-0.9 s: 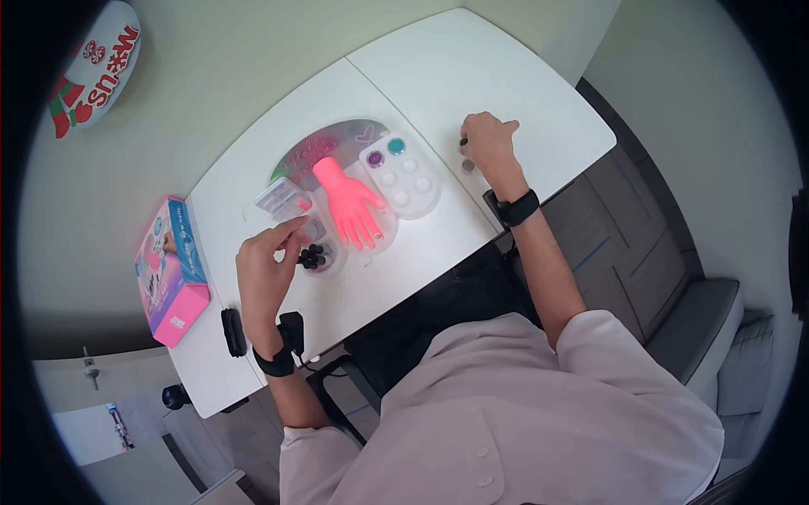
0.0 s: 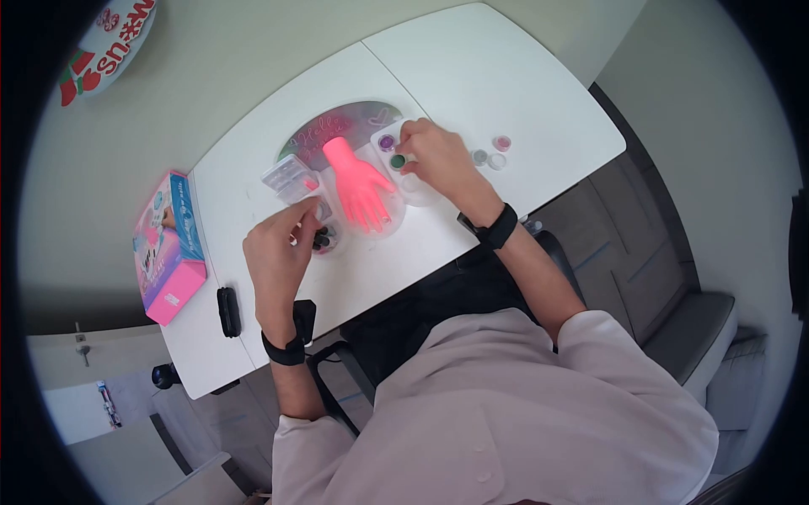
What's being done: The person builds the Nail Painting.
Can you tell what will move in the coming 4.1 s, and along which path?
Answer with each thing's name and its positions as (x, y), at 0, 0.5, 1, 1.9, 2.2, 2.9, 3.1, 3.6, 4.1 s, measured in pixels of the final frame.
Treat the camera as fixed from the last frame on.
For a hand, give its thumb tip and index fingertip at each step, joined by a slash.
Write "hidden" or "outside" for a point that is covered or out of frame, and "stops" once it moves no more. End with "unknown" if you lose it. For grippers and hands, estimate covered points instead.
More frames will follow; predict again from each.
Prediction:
pink glitter pot: (502, 143) (496, 139) (419, 150) stops
silver glitter pot: (479, 157) (479, 157) (463, 153) (427, 147) (408, 182) stops
white glitter pot: (497, 160) (497, 160) (497, 160) (497, 160) (497, 160) (471, 162) (462, 163) (441, 165) (431, 172)
left hand: (313, 210)/(317, 196) (300, 203)/(301, 193) (288, 211)/(291, 199) (327, 197)/(330, 182) (350, 185)/(351, 175) (343, 195)/(347, 181) (333, 202)/(338, 188) (326, 211)/(330, 195) (262, 215)/(265, 201)
right hand: (407, 161)/(400, 147) (497, 138)/(496, 136) (420, 151)/(413, 139) (426, 155)/(425, 134) (411, 189)/(404, 168) (454, 156)/(451, 149) (496, 150)/(491, 150) (450, 163)/(439, 150) (442, 166)/(425, 160)

